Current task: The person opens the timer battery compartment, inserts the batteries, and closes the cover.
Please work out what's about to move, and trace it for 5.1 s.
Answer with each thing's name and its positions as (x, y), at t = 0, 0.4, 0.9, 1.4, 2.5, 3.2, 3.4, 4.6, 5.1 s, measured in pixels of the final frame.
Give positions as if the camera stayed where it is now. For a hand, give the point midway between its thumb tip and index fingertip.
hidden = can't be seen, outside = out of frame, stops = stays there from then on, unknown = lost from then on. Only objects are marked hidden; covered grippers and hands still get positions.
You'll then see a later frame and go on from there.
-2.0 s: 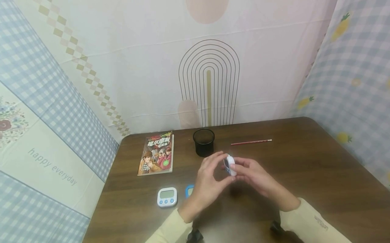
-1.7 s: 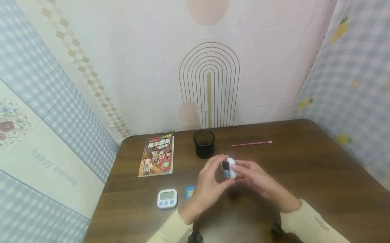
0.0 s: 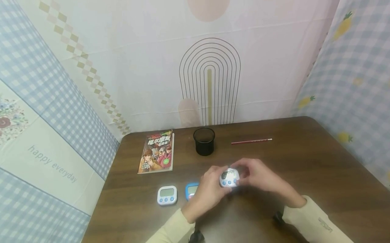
white digital timer: (230, 178) (230, 181) (230, 186) stops
left hand: (231, 177) (230, 182) (229, 186) (229, 187) (220, 179) (206, 182) (206, 182) (207, 193) (207, 194)
right hand: (235, 175) (236, 179) (236, 183) (236, 185) (231, 178) (225, 174) stops

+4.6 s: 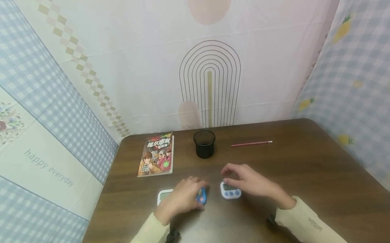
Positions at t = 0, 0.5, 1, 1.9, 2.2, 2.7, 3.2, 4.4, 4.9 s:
blue digital timer: (200, 196) (200, 196) (203, 193) (208, 188) (209, 185) (211, 184) (213, 182) (215, 173) (215, 175)
left hand: (208, 197) (208, 197) (210, 193) (215, 185) (216, 184) (217, 184) (218, 182) (217, 173) (213, 171)

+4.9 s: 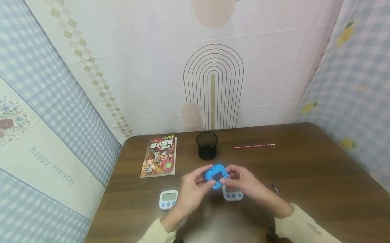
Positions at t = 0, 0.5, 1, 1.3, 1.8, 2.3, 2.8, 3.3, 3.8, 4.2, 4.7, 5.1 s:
blue digital timer: (217, 176) (217, 177) (218, 178) (218, 179) (218, 179) (217, 179) (215, 175) (209, 170) (209, 169) (210, 170) stops
blue battery cover: (219, 185) (218, 185) (219, 187) (219, 188) (218, 188) (220, 190) (219, 185) (221, 179) (217, 186) (216, 204) (218, 213) (217, 211)
left hand: (215, 172) (215, 173) (216, 174) (216, 175) (216, 175) (216, 175) (212, 171) (207, 166) (206, 165) (207, 166) stops
right hand: (222, 177) (221, 178) (221, 182) (220, 182) (219, 182) (219, 183) (220, 178) (221, 171) (220, 186) (220, 204) (219, 209) (219, 209)

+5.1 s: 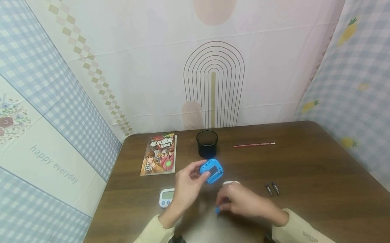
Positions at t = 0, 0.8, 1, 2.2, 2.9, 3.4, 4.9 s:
blue battery cover: (218, 210) (219, 216) (220, 216) (222, 217) (226, 215) stops
right hand: (219, 208) (223, 216) (223, 216) (222, 217) (224, 206) (233, 195) (266, 189)

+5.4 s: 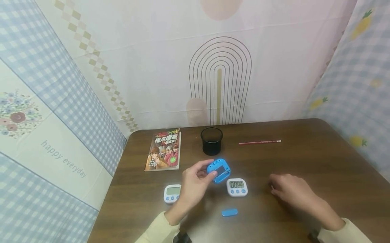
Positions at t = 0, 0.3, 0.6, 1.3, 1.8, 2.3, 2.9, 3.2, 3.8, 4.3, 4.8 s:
small black battery: hidden hidden hidden (266, 182) (265, 180) (261, 178) (257, 176) (255, 175) (251, 175) stops
right hand: (271, 189) (269, 189) (268, 190) (268, 185) (265, 183) (261, 179) (257, 178) (255, 177) (252, 176) (249, 177) (248, 177)

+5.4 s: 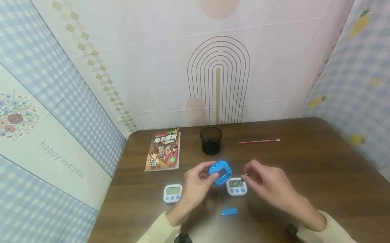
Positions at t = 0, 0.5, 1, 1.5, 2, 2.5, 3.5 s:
blue digital timer: (221, 172) (222, 173) (224, 175) (225, 176) (226, 176) stops
small black battery: (244, 176) (237, 180) (235, 184) (235, 185) hidden hidden hidden
left hand: (218, 167) (219, 169) (222, 171) (224, 172) (225, 173) (226, 174) (228, 176)
right hand: (245, 176) (238, 181) (234, 185) (234, 186) (233, 187) (230, 192) (228, 192)

